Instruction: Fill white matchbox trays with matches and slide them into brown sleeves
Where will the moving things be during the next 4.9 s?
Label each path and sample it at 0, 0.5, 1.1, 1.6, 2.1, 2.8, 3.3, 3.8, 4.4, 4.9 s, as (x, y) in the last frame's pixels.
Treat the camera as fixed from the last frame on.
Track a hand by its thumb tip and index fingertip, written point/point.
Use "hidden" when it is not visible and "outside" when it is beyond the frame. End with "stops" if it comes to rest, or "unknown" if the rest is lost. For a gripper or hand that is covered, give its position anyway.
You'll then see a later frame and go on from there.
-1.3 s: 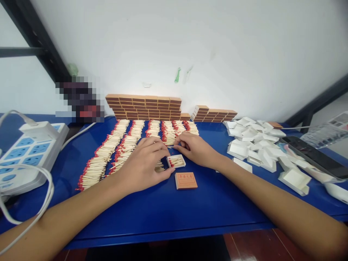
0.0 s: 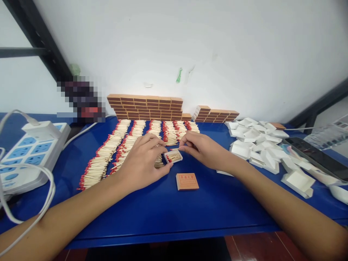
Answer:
white matchbox tray: (173, 157) (177, 163) (176, 161) stops
left hand: (172, 161)/(169, 155) (174, 168)/(173, 162) (173, 167)/(171, 160) stops
right hand: (180, 147)/(182, 149) (178, 147)/(176, 146) (181, 147)/(185, 150) (181, 148)/(184, 151) (179, 150)/(181, 152) (188, 143)/(189, 143) (186, 145)/(187, 148) (176, 148)/(178, 149) stops

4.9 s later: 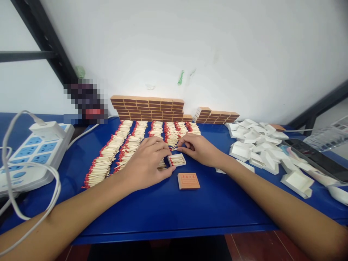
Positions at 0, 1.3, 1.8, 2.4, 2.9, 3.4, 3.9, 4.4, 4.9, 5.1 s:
pair of red-tipped matches: hidden hidden hidden hidden (196, 141) (195, 144) (194, 144) (187, 147) hidden hidden
right hand: (178, 148)/(180, 149) (179, 147)/(180, 147) (185, 144)/(186, 147) (199, 137)/(201, 138) (200, 139)/(202, 141) (199, 146)/(202, 147) (199, 144)/(201, 146) (191, 148)/(195, 151) (201, 137)/(203, 139) (201, 140)/(204, 144)

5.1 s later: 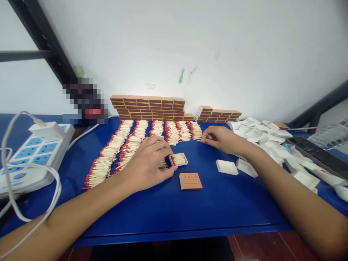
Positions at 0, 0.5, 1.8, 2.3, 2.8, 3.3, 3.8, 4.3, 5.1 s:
white matchbox tray: (179, 159) (179, 159) (179, 160) (179, 160) (179, 160) (179, 160) (177, 156) (176, 148) (177, 149)
brown matchbox sleeve: (191, 181) (191, 181) (191, 181) (191, 181) (191, 181) (191, 181) (191, 178) (196, 151) (197, 159)
red-tipped match: hidden hidden (198, 139) (198, 141) (190, 145) (181, 154) hidden hidden hidden
left hand: (177, 165)/(174, 158) (176, 166)/(174, 159) (177, 165)/(174, 160) (176, 165)/(175, 160) (177, 165)/(174, 160) (176, 165)/(175, 158) (174, 161)/(173, 154) (172, 154)/(170, 146) (173, 155)/(171, 147)
right hand: (202, 140)/(205, 143) (201, 139)/(203, 142) (203, 139)/(204, 141) (201, 139)/(202, 140) (194, 144)/(197, 147) (186, 156)/(189, 158) (196, 187)/(192, 171) (197, 157)/(188, 144) (198, 158)/(182, 149)

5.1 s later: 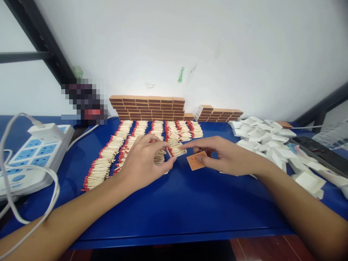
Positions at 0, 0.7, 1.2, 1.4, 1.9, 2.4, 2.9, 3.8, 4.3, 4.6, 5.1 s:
brown matchbox sleeve: (197, 160) (190, 142) (183, 152) (181, 161) (179, 149) (224, 104) (217, 107) stops
brown matchbox sleeve: hidden hidden hidden hidden hidden hidden hidden (188, 109) (193, 111) (209, 137) (210, 141)
left hand: (172, 155)/(170, 147) (174, 155)/(172, 146) (180, 164)/(177, 147) (184, 173)/(179, 150) (175, 159)/(176, 146) (171, 154)/(174, 145) (170, 155)/(174, 146) (171, 156)/(174, 149) (172, 155)/(173, 150) (172, 155)/(174, 150) (176, 164)/(179, 158)
right hand: (198, 159)/(182, 150) (189, 136)/(181, 136) (186, 143)/(174, 142) (181, 151)/(167, 151) (184, 160)/(174, 142) (222, 108)/(228, 103) (215, 109)/(222, 104) (187, 117)/(187, 115) (195, 112)/(194, 112) (212, 139)/(216, 139) (211, 171)/(212, 166)

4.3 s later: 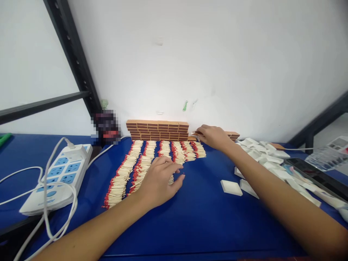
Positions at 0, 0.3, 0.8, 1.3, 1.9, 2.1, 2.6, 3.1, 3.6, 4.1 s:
brown matchbox sleeve: (198, 134) (214, 158) (215, 162) hidden hidden hidden hidden hidden hidden hidden
white matchbox tray: (231, 188) (231, 188) (227, 187) (198, 188) (198, 190) (194, 188) (190, 184) (189, 183) (188, 183) (187, 178)
red-tipped match: hidden hidden hidden hidden hidden (192, 162) (195, 167) stops
left hand: (183, 175)/(184, 170) (183, 175)/(184, 170) (187, 183)/(189, 177) (194, 200)/(193, 183) (199, 206)/(195, 195) (194, 201)/(189, 194) (188, 193)/(185, 189) (188, 192)/(186, 175) (186, 191)/(183, 182) (184, 185)/(181, 178)
right hand: (199, 135)/(198, 134) (216, 160)/(219, 159) (218, 191)/(218, 186) (194, 162)/(194, 161) (196, 160)/(196, 161) (197, 161)/(198, 162) (200, 165)/(202, 167) (205, 166)/(206, 169) (202, 166)/(205, 170) (199, 167)/(202, 170)

